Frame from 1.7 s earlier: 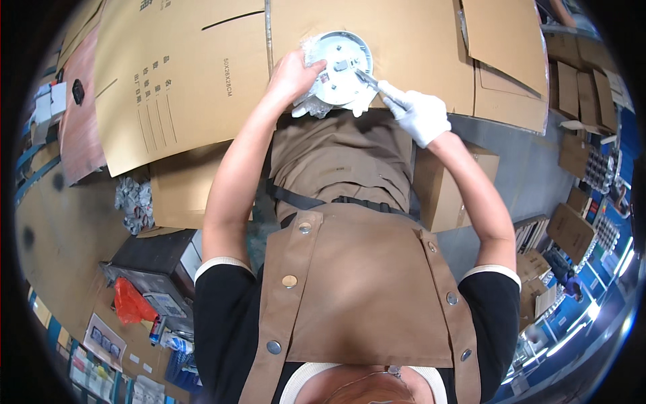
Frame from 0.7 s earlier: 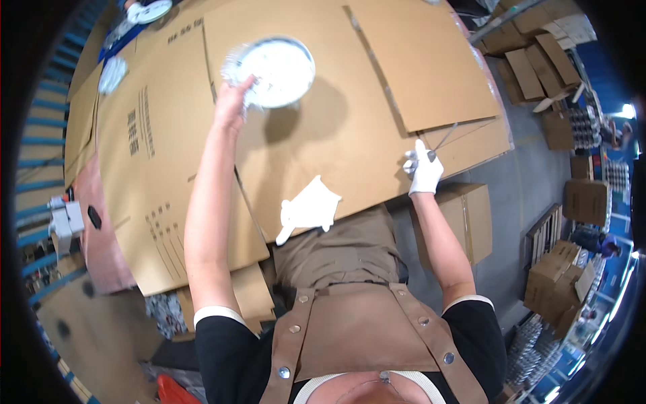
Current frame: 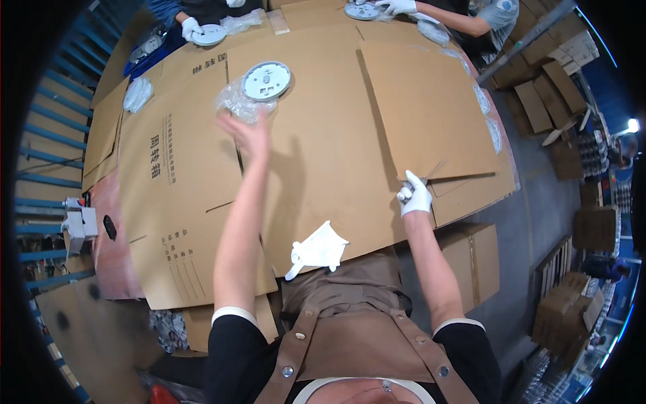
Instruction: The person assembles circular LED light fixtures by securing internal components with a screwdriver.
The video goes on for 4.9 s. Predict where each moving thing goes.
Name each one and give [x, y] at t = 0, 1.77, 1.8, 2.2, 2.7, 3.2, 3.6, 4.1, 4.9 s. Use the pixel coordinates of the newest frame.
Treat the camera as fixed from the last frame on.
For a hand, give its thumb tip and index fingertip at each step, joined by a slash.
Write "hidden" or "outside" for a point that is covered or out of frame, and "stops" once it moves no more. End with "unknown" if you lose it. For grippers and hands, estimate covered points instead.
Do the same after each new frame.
metal hand tool with dark handle: [428, 177] [429, 166] [432, 160] [432, 160] [371, 219] [344, 261] [396, 235] [437, 208] [358, 252]
round white light fixture: hidden [415, 148] [416, 148] [399, 158] [333, 238] [324, 238] [324, 237] [384, 219] [318, 245]
clear bubble wrap bag: hidden [413, 147] [414, 147] [398, 155] [327, 237] [329, 238] [332, 249] [260, 223] [290, 219]
left hand: [264, 110]/[230, 114] [238, 351]/[242, 348] [233, 349]/[236, 347] [222, 291]/[216, 283] [309, 221]/[317, 222] [296, 228]/[308, 229] [300, 229]/[311, 231] [269, 233]/[269, 221] [306, 238]/[299, 228]
right hand: [406, 173]/[410, 178] [413, 184]/[419, 186] [414, 176]/[420, 180] [411, 170]/[411, 175] [355, 236]/[358, 235] [334, 273]/[337, 271] [369, 247]/[373, 242] [404, 219]/[405, 215] [371, 265]/[366, 250]

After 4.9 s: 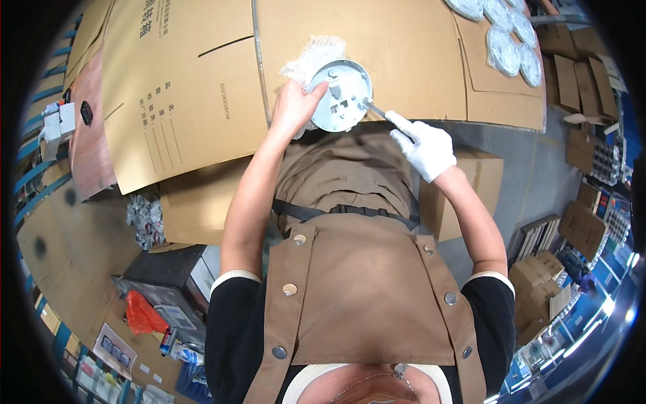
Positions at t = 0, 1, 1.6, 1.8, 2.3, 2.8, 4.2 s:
metal hand tool with dark handle: [385, 116] [373, 113] [369, 113] [391, 82] [381, 112] [373, 103] [406, 73]
clear bubble wrap bag: [312, 59] [312, 56] [315, 52] [325, 54] [314, 57] [330, 58] [317, 45]
left hand: [325, 87]/[317, 77] [323, 82]/[312, 87] [322, 78]/[316, 77] [331, 80]/[327, 70] [322, 91]/[310, 86] [334, 92]/[317, 93] [335, 76]/[335, 71]
right hand: [398, 135]/[394, 118] [390, 129]/[384, 117] [381, 130]/[381, 121] [374, 103]/[386, 104] [384, 125]/[385, 108] [391, 114]/[388, 116] [376, 92]/[385, 97]

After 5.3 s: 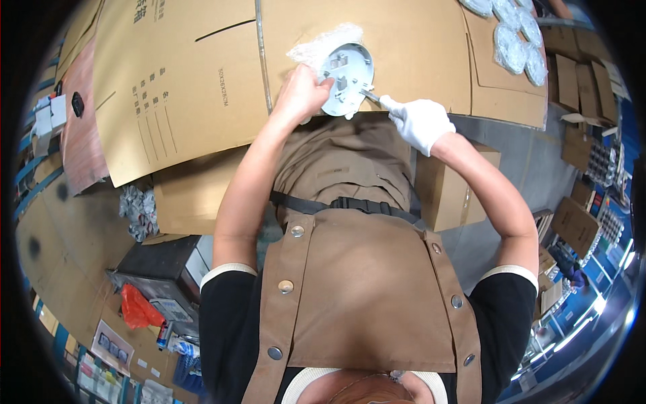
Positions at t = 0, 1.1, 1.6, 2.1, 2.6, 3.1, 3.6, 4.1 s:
metal hand tool with dark handle: [376, 99] [375, 100] [373, 102] [412, 76] [379, 98] [365, 98] [367, 96] [397, 63]
round white light fixture: [345, 80] [353, 82] [343, 75] [355, 67] [343, 72] [335, 72] [350, 73] [346, 76]
clear bubble wrap bag: [321, 45] [335, 44] [317, 40] [313, 43] [317, 44] [301, 49] [322, 45] [310, 48]
left hand: [331, 82]/[315, 89] [338, 85]/[323, 87] [326, 75]/[315, 73] [347, 76]/[334, 64] [323, 82]/[306, 92] [320, 81]/[311, 83] [325, 80]/[312, 85] [329, 74]/[327, 66]
right hand: [397, 115]/[389, 107] [395, 110]/[395, 110] [389, 118]/[381, 101] [374, 86]/[384, 87] [395, 119]/[386, 102] [387, 119]/[378, 104] [389, 113]/[369, 96] [375, 83]/[384, 87]

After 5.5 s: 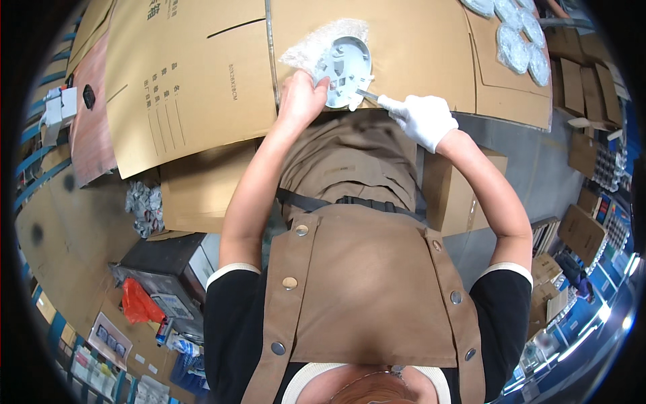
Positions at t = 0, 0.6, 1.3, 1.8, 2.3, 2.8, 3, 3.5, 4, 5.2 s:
metal hand tool with dark handle: [376, 99] [381, 94] [422, 55] [451, 31] [416, 95] [415, 70] [418, 65] [439, 64] [388, 97] [367, 106]
round white light fixture: [343, 72] [333, 66] outside outside outside outside outside hidden hidden hidden
clear bubble wrap bag: [316, 44] [306, 34] outside outside outside outside outside outside hidden hidden
round white light fixture: [478, 5] [478, 5] outside [416, 24] [366, 52] [383, 76] [387, 90] [384, 76] [338, 76] [340, 76]
clear bubble wrap bag: [478, 6] [478, 6] outside [412, 17] [370, 60] [382, 74] [380, 86] [301, 60] [304, 54] [304, 55]
left hand: [328, 81]/[315, 88] [317, 70]/[309, 66] outside [391, 28]/[384, 33] [332, 48]/[339, 56] [341, 66]/[339, 77] [360, 81]/[353, 79] [274, 54]/[282, 53] [321, 70]/[313, 76] [323, 70]/[309, 86]
right hand: [399, 113]/[385, 99] [391, 112]/[387, 93] [478, 16]/[476, 26] [435, 42]/[436, 50] [391, 93]/[396, 93] [412, 88]/[420, 76] [409, 87]/[415, 81] [409, 82]/[410, 78] [401, 115]/[399, 100] [382, 117]/[382, 116]

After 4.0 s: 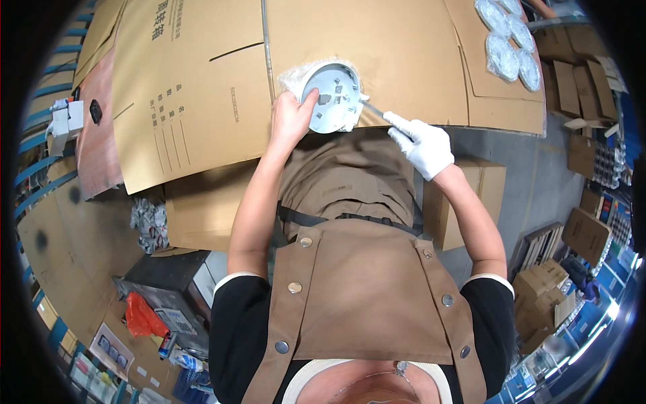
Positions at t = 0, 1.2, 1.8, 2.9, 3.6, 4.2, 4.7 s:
metal hand tool with dark handle: [382, 115] [362, 125] [384, 93] [369, 116] [358, 116] [355, 118] [360, 112]
round white light fixture: [331, 98] [333, 98] [330, 100] [326, 91] [321, 92] stops
clear bubble wrap bag: [300, 78] [300, 79] [297, 74] [327, 128] [292, 88] [311, 131] [315, 131]
left hand: [317, 92]/[310, 98] [319, 92]/[307, 107] [319, 85]/[316, 85] [316, 95]/[310, 95] [313, 97]/[308, 97] [307, 95]/[298, 105] [307, 90]/[299, 96]
right hand: [394, 132]/[392, 117] [376, 135]/[376, 134] [368, 111]/[378, 110] [385, 134]/[376, 121] [372, 128]/[375, 129] [373, 134]/[368, 124] [369, 126]/[368, 112]

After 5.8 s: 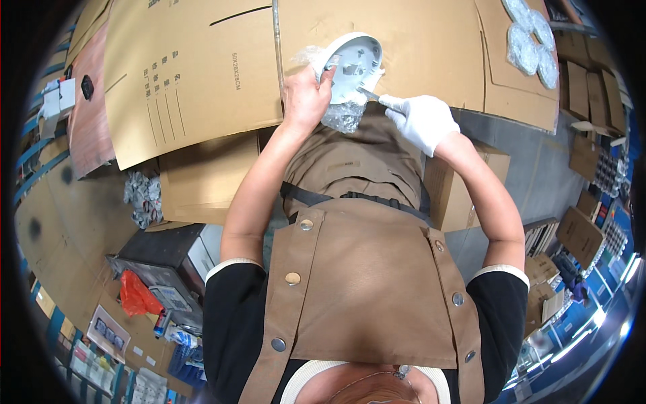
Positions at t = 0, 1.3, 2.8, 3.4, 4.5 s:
metal hand tool with dark handle: [376, 98] [395, 85] [389, 81] [384, 82] hidden
round white light fixture: [350, 68] [354, 66] [361, 70] [341, 65] outside
clear bubble wrap bag: [342, 114] [315, 101] [324, 107] [315, 102] outside
left hand: [330, 70]/[324, 64] [346, 50]/[333, 42] [353, 57]/[341, 46] [331, 56]/[325, 46] outside
right hand: [391, 112]/[389, 108] [409, 97]/[404, 89] [412, 90]/[410, 91] [395, 98]/[390, 80] [520, 65]/[526, 79]

